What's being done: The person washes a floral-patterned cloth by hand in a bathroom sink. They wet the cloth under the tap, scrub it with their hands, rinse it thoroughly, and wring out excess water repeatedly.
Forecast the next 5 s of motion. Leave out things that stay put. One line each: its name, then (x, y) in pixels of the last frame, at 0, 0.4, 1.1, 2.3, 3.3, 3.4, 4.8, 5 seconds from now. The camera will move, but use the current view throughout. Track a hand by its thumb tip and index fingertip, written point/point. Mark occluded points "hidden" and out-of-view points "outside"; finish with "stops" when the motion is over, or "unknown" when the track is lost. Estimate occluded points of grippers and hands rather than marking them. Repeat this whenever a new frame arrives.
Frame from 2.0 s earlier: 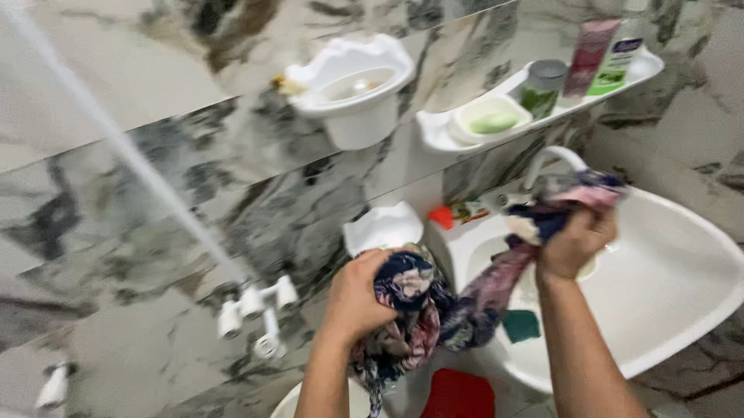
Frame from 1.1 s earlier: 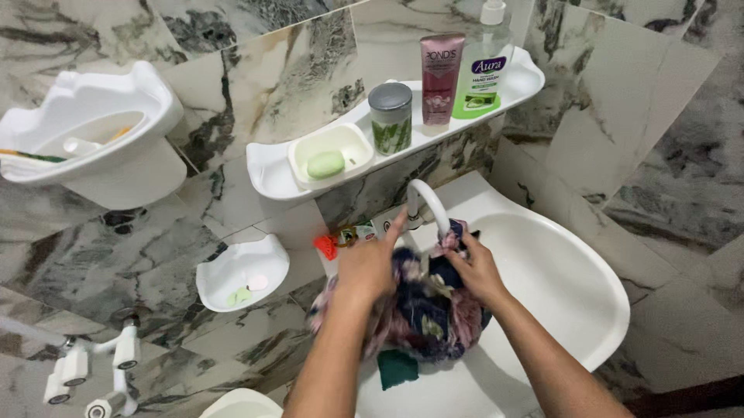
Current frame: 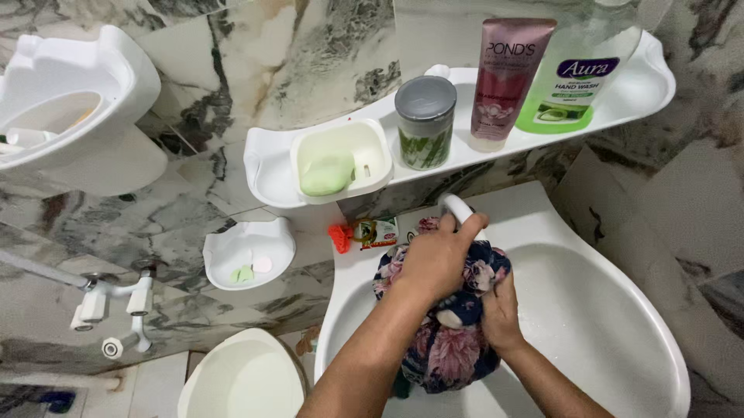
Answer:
navy and pink floral cloth: (451, 323) (458, 322) (444, 327) (438, 321) (441, 316) stops
left hand: (456, 261)/(481, 216) (448, 281)/(493, 208) (406, 315)/(442, 228) (407, 275)/(404, 218) (410, 266)/(398, 223) (409, 265)/(397, 224) (399, 266)/(386, 213) (383, 276)/(375, 241)
right hand: (486, 283)/(486, 257) (490, 262)/(474, 263) (457, 265)/(451, 267) (451, 230)/(456, 211) (441, 218)/(441, 215) (439, 208)/(440, 213) (464, 221)/(459, 220) (507, 224)/(505, 222)

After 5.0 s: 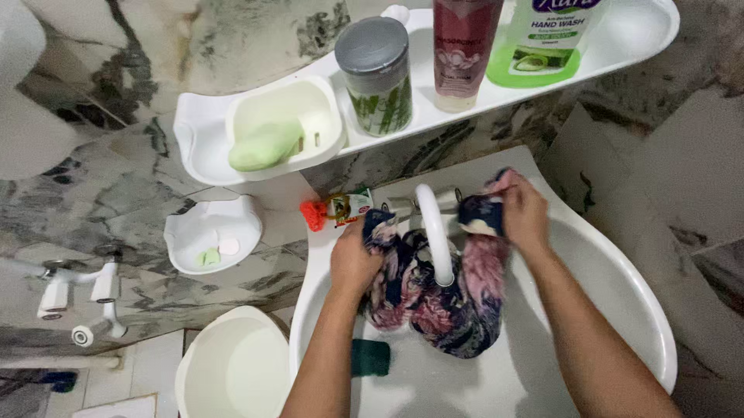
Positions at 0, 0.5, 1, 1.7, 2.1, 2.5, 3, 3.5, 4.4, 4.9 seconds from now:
navy and pink floral cloth: (439, 284) (397, 328) (346, 309) (341, 318) (382, 279) (392, 268) stops
left hand: (377, 251)/(368, 213) (348, 372)/(357, 275) (319, 332)/(303, 278) (345, 273)/(344, 250) (381, 230)/(374, 206) (395, 214)/(381, 200) (399, 228)/(385, 180) (397, 235)/(383, 198) (391, 227)/(377, 188) (394, 222)/(379, 191)
right hand: (512, 189)/(510, 188) (477, 214)/(448, 210) (535, 196)/(545, 174) (435, 256)/(412, 243) (431, 209)/(442, 178) (433, 210)/(436, 195) (434, 204)/(442, 191) (436, 207)/(442, 196) (426, 205)/(435, 195) (425, 202)/(435, 194)

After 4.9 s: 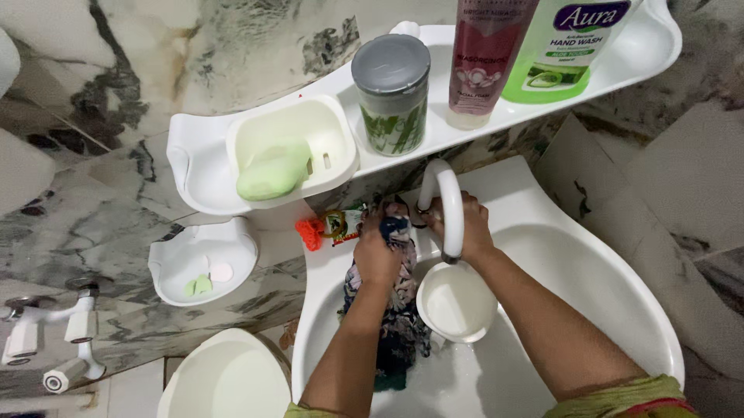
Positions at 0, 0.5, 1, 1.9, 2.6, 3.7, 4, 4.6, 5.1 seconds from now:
navy and pink floral cloth: (395, 296) (399, 298) (397, 300) (398, 297) (393, 296) (389, 300) (397, 292) (394, 303) (390, 342)
left hand: (395, 243)/(377, 211) (399, 248)/(379, 212) (399, 254)/(377, 217) (399, 252)/(372, 220) (382, 243)/(371, 219) (394, 242)/(398, 226) (414, 247)/(393, 210) (387, 264)/(382, 231) (385, 275)/(341, 227)
right hand: (427, 221)/(435, 212) (426, 225)/(437, 205) (426, 227)/(438, 207) (428, 226)/(439, 207) (425, 225)/(435, 210) (430, 218)/(438, 199) (437, 228)/(440, 202) (436, 226)/(442, 207) (473, 285)/(482, 245)

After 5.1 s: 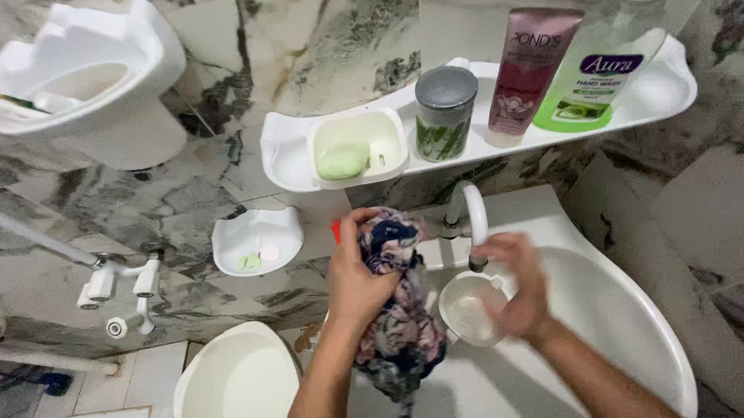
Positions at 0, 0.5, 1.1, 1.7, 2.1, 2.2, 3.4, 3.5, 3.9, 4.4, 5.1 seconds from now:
navy and pink floral cloth: (398, 308) (510, 319) (517, 255) (520, 239) (512, 240) (517, 243) (515, 253) (508, 250) (509, 250) (583, 290) (209, 383)
left hand: (400, 255)/(371, 211) (473, 305)/(472, 226) (469, 200)/(465, 177) (475, 211)/(472, 187) (473, 216)/(471, 190) (474, 218)/(469, 191) (478, 220)/(474, 195) (479, 221)/(475, 196) (478, 217)/(475, 193) (538, 234)/(517, 189) (193, 395)/(99, 341)
right hand: (474, 280)/(484, 244) (499, 352)/(489, 286) (503, 221)/(490, 177) (491, 246)/(475, 228) (463, 210)/(461, 192) (474, 236)/(471, 223) (495, 245)/(470, 222) (481, 215)/(474, 203) (502, 237)/(497, 213) (593, 258)/(576, 217) outside/(226, 278)

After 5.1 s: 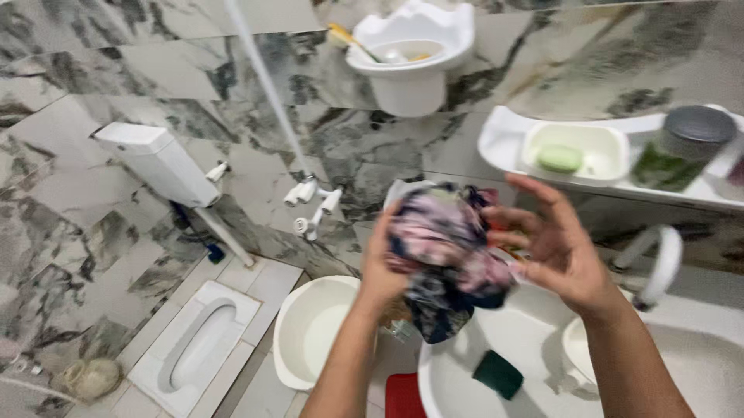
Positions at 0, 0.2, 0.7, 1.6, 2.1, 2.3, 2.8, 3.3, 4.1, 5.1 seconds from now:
navy and pink floral cloth: (445, 255) (338, 253) (169, 309) (181, 251) (214, 210) (236, 187) (299, 172) (314, 176) (306, 186) (322, 208)
left hand: (429, 259)/(403, 197) (306, 249)/(279, 214) (132, 303)/(93, 275) (143, 259)/(175, 253) (209, 203)/(210, 204) (230, 181)/(253, 178) (286, 183)/(282, 168) (312, 206)/(311, 174) (315, 203)/(307, 172) (312, 198)/(308, 171)
right hand: (522, 267)/(522, 182) (407, 280)/(402, 232) (264, 318)/(272, 317) (183, 244)/(194, 239) (226, 198)/(239, 164) (219, 192)/(243, 158) (289, 189)/(284, 160) (312, 178)/(320, 162) (299, 195)/(306, 177) (313, 216)/(325, 193)

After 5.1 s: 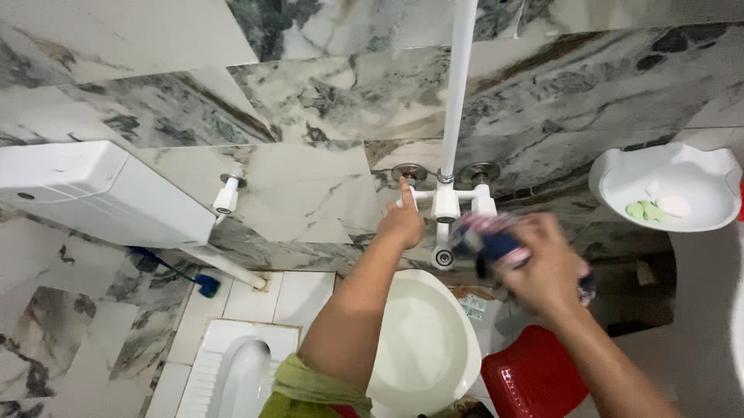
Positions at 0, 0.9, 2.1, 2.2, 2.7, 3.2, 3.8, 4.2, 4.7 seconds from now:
navy and pink floral cloth: (511, 253) (515, 203) (504, 216) (516, 228) (513, 212) outside outside hidden outside
left hand: (422, 220)/(398, 177) (419, 221)/(397, 178) (422, 220)/(396, 177) (423, 219)/(396, 175) (425, 215)/(399, 170) outside outside outside (399, 84)/(385, 50)
right hand: (495, 267)/(503, 225) (473, 191)/(485, 173) (481, 199)/(501, 174) (482, 213)/(491, 198) (485, 196)/(493, 179) unknown

